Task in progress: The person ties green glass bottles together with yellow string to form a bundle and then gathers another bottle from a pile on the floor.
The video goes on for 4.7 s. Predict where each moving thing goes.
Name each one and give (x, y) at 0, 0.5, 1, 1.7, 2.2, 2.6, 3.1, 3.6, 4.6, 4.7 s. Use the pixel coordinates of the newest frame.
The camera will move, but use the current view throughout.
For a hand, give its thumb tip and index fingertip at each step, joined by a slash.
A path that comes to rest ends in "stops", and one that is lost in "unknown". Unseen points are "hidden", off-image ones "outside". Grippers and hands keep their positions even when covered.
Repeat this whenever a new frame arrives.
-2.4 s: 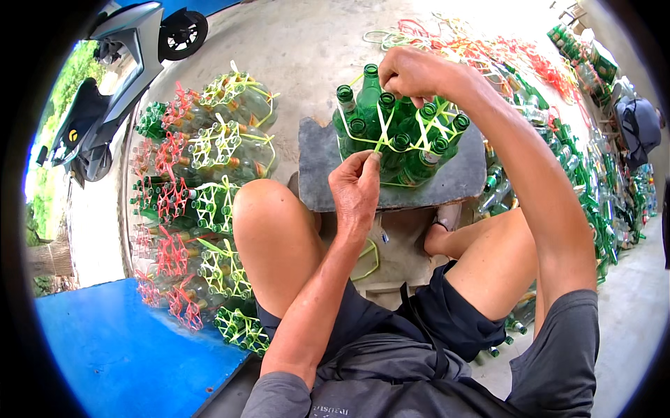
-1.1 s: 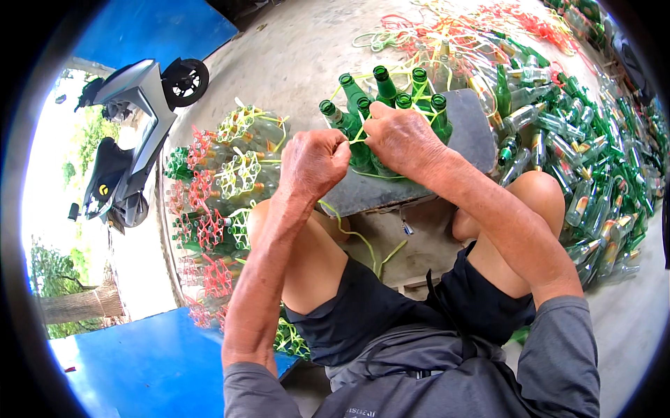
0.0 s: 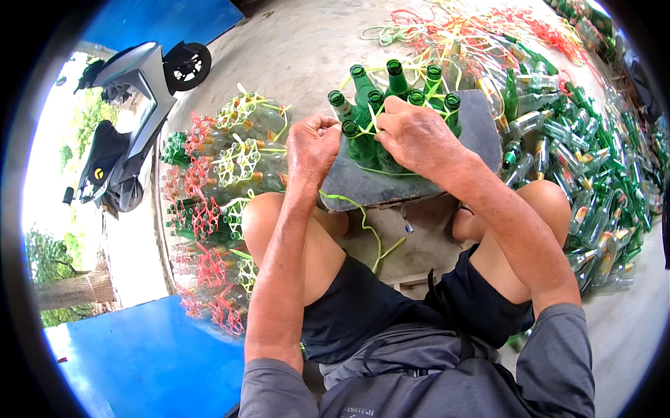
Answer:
yellow string: (358, 134) (351, 135) (352, 134) (350, 130) (350, 128) (352, 118) stops
left hand: (338, 129)/(339, 128) (343, 132)/(343, 131) (346, 127)/(346, 130) (348, 124)/(348, 133) (348, 125)/(348, 136) (351, 114)/(352, 127) (351, 112)/(356, 121) (349, 116)/(355, 126) (335, 122)/(334, 95) (334, 121)/(332, 94)
right hand: (381, 136)/(390, 133) (383, 138)/(388, 128) (364, 109)/(356, 110) (371, 113)/(351, 119) (373, 116)/(357, 121) (376, 106)/(375, 102) (392, 92)/(398, 88) (395, 85)/(398, 81) (394, 120)/(405, 112) (391, 134)/(407, 124)

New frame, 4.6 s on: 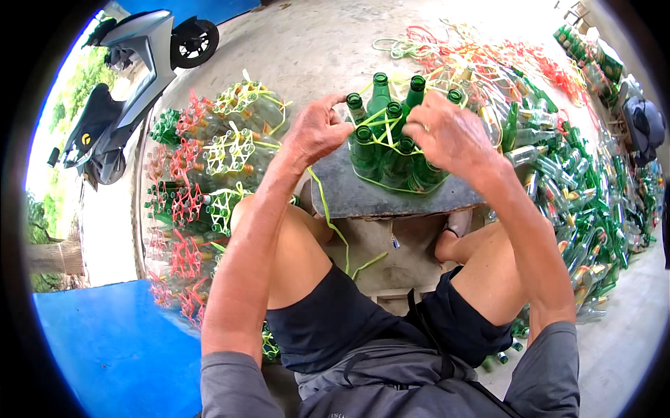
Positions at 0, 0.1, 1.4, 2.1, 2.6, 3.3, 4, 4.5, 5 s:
bundle of green glass bottles: (400, 136) (398, 134) (402, 131) (403, 132) (414, 137) (420, 135) (427, 132) (429, 134) (423, 136)
yellow string: (366, 123) (363, 122) (353, 121) (352, 117) (372, 147) (390, 156) (409, 149) (407, 144) (394, 152)
left hand: (344, 127)/(346, 100) (343, 127)/(345, 98) (341, 123)/(346, 95) (339, 117)/(346, 96) (359, 148)/(360, 129) (383, 160)/(376, 147) (377, 143)/(379, 145) (397, 132)/(390, 130) (383, 132)/(377, 129)
right hand: (407, 136)/(418, 129) (402, 150)/(418, 142) (432, 161)/(445, 151) (432, 162)/(446, 152) (465, 142)/(466, 130) (432, 148)/(438, 144) (415, 170)/(422, 164) stops

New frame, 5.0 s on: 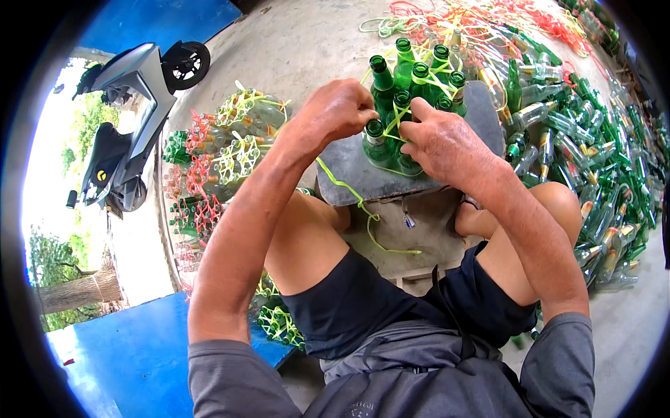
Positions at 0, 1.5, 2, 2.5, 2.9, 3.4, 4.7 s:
yellow string: (385, 132) (366, 122) (369, 121) (370, 117) (376, 119) stops
left hand: (370, 114)/(365, 111) (367, 124)/(367, 127) (368, 122)/(373, 128) (377, 109)/(375, 125) (375, 113)/(376, 129) (370, 116)/(377, 122) (363, 125)/(370, 122)
right hand: (410, 150)/(415, 139) (390, 108)/(383, 110) (390, 114)/(372, 118) (397, 117)/(398, 115) (410, 108)/(413, 103) (424, 93)/(425, 84) (423, 85)/(422, 87)

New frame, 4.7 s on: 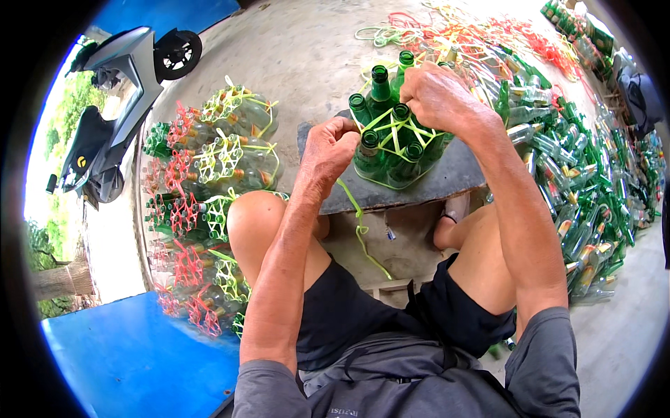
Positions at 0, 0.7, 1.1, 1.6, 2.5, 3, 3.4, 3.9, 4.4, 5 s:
yellow string: (372, 126) (358, 125) (356, 119) (357, 121) (384, 156) (390, 153) (396, 140) (392, 140) (383, 146) (368, 149)
left hand: (355, 135)/(362, 132) (344, 123)/(351, 92) (342, 118)/(353, 96) (343, 120)/(351, 100) (379, 159)/(376, 139) (378, 158)/(374, 147) (384, 129)/(378, 133) (382, 131)/(376, 126) (366, 132)/(363, 135) (357, 144)/(354, 142)
right hand: (419, 100)/(418, 101) (397, 165)/(417, 149) (398, 164)/(416, 152) (411, 160)/(426, 149) (451, 128)/(442, 119) (429, 137)/(427, 131) (421, 155)/(416, 149) (420, 158)/(417, 152) (419, 159)/(419, 151) (403, 140)/(406, 140)

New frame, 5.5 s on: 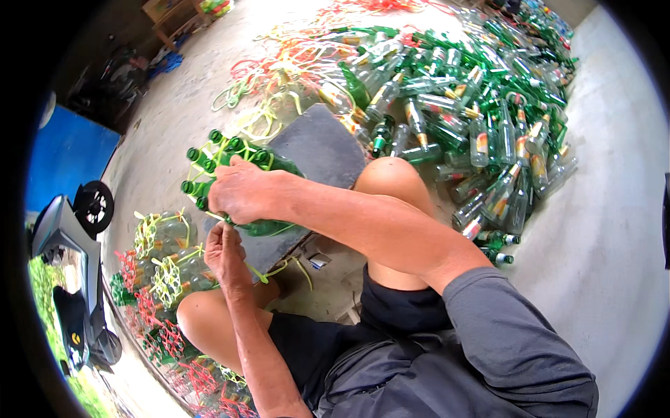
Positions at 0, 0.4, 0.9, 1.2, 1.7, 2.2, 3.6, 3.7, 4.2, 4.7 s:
yellow string: (222, 218) (210, 223) (210, 224) (211, 223) (221, 215) (231, 213) (235, 208) stops
left hand: (226, 224)/(230, 223) (220, 222)/(223, 221) (215, 220)/(220, 222) (217, 216)/(224, 227) (227, 210)/(232, 220) (232, 209)/(241, 213) stops
right hand: (238, 213)/(234, 214) (225, 217)/(216, 214) (220, 216)/(210, 212) (221, 217)/(211, 212) (243, 201)/(236, 205) (247, 195)/(245, 190) (242, 156)/(248, 151) (240, 157)/(248, 152) (234, 156)/(242, 152) (241, 156)/(242, 157)

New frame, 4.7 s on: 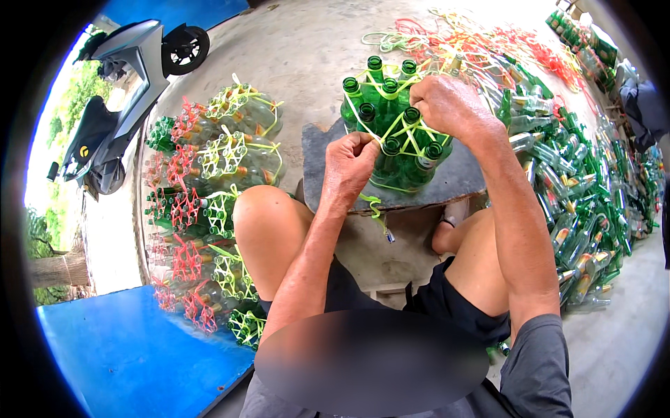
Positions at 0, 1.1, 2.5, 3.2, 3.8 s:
yellow string: (381, 140) (373, 132) (357, 125) (352, 118) (359, 141)
left hand: (379, 142)/(380, 143) (356, 124)/(352, 121) (349, 105)/(346, 107) (353, 113)/(356, 117) (361, 140)/(359, 144)
right hand: (427, 104)/(422, 104) (390, 154)/(399, 143) (398, 157)/(405, 144) (422, 162)/(435, 149) (446, 128)/(438, 114)

